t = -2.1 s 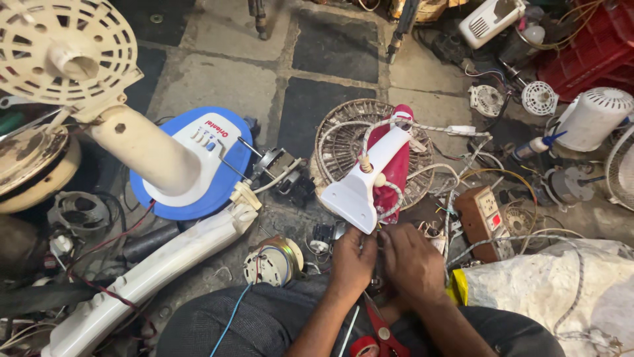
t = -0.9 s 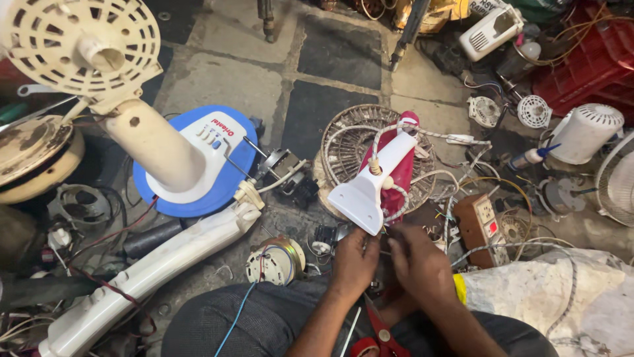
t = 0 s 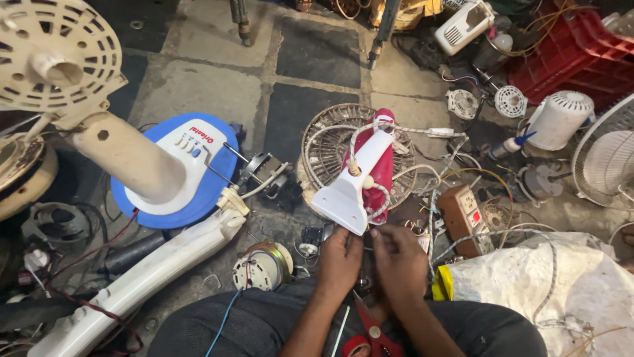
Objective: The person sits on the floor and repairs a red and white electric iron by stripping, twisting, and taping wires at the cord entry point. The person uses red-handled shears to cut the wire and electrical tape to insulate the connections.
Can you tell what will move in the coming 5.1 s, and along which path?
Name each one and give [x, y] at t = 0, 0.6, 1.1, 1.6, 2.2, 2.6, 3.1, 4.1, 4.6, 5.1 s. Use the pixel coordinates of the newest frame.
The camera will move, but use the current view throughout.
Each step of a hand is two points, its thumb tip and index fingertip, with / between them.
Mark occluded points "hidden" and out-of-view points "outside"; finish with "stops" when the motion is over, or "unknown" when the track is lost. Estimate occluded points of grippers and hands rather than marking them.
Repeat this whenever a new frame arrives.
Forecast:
braided iron cord with wire ends: [386, 199] [389, 199] [389, 201] [386, 201] [385, 200] [384, 196] [380, 198] [374, 201] [358, 201] [352, 203]
left hand: [361, 231]/[361, 222] [359, 234]/[360, 226] [359, 233]/[355, 224] [356, 233]/[355, 222] [355, 232]/[354, 223] [355, 233]/[355, 221] [359, 233]/[357, 224] [354, 231]/[351, 225] [343, 229]/[338, 225] [333, 225]/[330, 223]
right hand: [377, 235]/[382, 230] [372, 240]/[369, 226] [378, 246]/[366, 229] [372, 242]/[365, 226] [381, 245]/[371, 232] [374, 242]/[373, 222] [369, 229]/[359, 229] [364, 218]/[347, 216] [350, 226]/[340, 223] [343, 223]/[338, 221]

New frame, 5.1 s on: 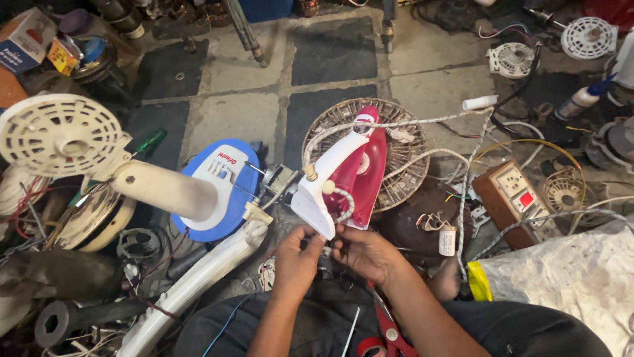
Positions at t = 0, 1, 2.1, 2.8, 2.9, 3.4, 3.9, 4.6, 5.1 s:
left hand: [325, 233]/[324, 231] [316, 232]/[316, 230] [310, 240]/[309, 236] [311, 240]/[310, 237] [310, 240]/[307, 238] [315, 238]/[309, 237] [310, 240]/[305, 237] [308, 240]/[306, 234] [314, 241]/[313, 239]
right hand: [344, 227]/[340, 226] [331, 228]/[326, 228] [322, 232]/[318, 228] [323, 231]/[314, 228] [322, 234]/[315, 231] [324, 228]/[317, 226] [321, 231]/[316, 229] [319, 235]/[316, 233] [327, 229]/[320, 230]

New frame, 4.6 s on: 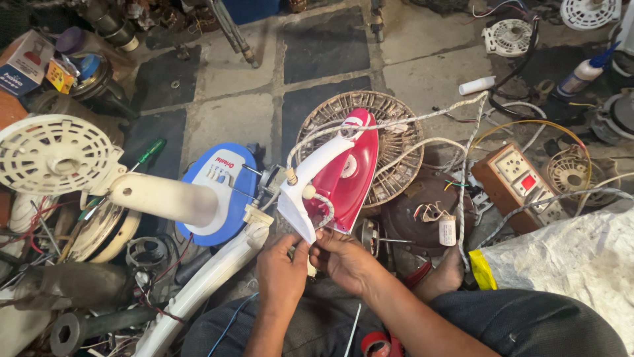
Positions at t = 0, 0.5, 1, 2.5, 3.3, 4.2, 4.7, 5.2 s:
braided iron cord with wire ends: [331, 209] [332, 210] [332, 211] [346, 212] [336, 215] [336, 215] [342, 206] [358, 197]
left hand: [307, 241]/[305, 235] [314, 242]/[312, 240] [317, 246]/[314, 236] [328, 235]/[332, 227] [341, 286]/[339, 269] [297, 243]/[310, 240] [299, 223]/[306, 224] [321, 228]/[328, 229]
right hand: [319, 235]/[317, 233] [327, 228]/[321, 230] [336, 237]/[331, 237] [352, 250]/[352, 245] [363, 310]/[363, 295] [382, 240]/[372, 229] [349, 214]/[355, 193] [349, 234]/[356, 225]

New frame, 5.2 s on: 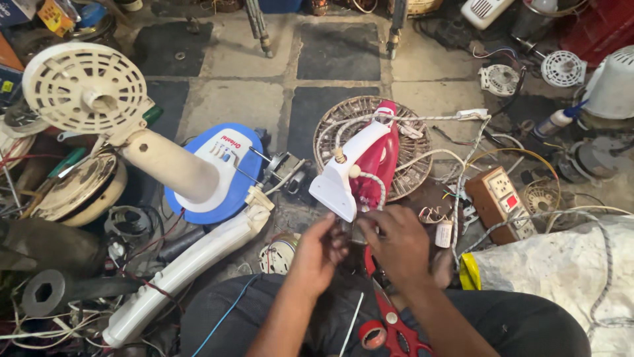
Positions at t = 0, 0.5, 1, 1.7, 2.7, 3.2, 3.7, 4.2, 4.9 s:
small metal connector piece: hidden hidden [355, 231] [347, 236] [357, 239] stops
left hand: [329, 216]/[334, 218] [312, 201]/[318, 217] [344, 232]/[352, 232] [347, 229]/[357, 234] [347, 230]/[355, 235] [347, 229]/[355, 235] [350, 229]/[358, 234] stops
right hand: [362, 223]/[371, 214] [355, 228]/[359, 216] [348, 231]/[355, 227] [382, 251]/[376, 240] [375, 256]/[374, 250] [373, 251]/[371, 242] stops

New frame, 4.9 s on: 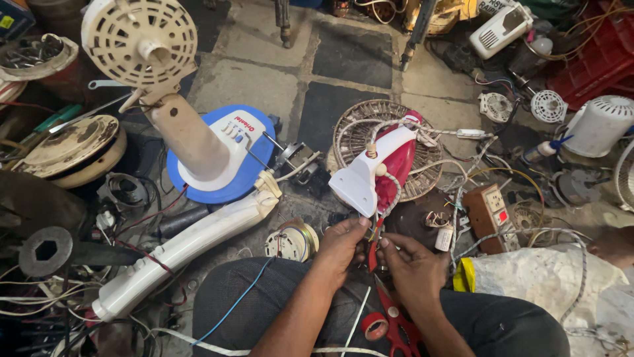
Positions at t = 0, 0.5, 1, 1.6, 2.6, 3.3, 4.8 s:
small metal connector piece: [371, 234] [377, 231] [377, 232] [377, 233] [375, 230] [368, 231] [365, 222]
left hand: [366, 221]/[373, 226] [367, 221]/[375, 228] [370, 226]/[373, 231] [365, 224]/[371, 229] [366, 223]/[371, 230] [361, 222]/[364, 226] [352, 218]/[356, 223]
right hand: [385, 245]/[385, 239] [390, 239]/[378, 237] [382, 237]/[377, 236] [388, 244]/[383, 239] [386, 237]/[377, 242] [377, 237]/[376, 232] [377, 233]/[380, 230]

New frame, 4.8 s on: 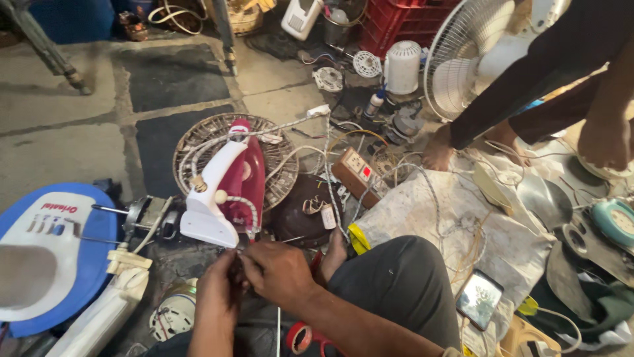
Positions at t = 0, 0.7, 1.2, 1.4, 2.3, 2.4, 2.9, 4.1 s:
red and white electric iron: [227, 182] [227, 182] [227, 182] [227, 182] [216, 189] [213, 191] [218, 185] [220, 194]
small metal connector piece: [239, 252] [238, 262] [258, 283] [265, 283] [215, 260] hidden hidden hidden
left hand: [230, 251]/[236, 254] [221, 266]/[224, 255] [254, 283]/[255, 276] [258, 284]/[259, 279] [216, 258]/[215, 252] [203, 251]/[201, 247] [222, 248]/[219, 239] [232, 249]/[229, 232]
right hand: [246, 262]/[249, 258] [251, 267]/[251, 256] [264, 291]/[262, 279] [270, 287]/[267, 280] [287, 280]/[278, 277] [287, 278]/[276, 276] [284, 271]/[273, 269] [237, 254]/[232, 243]

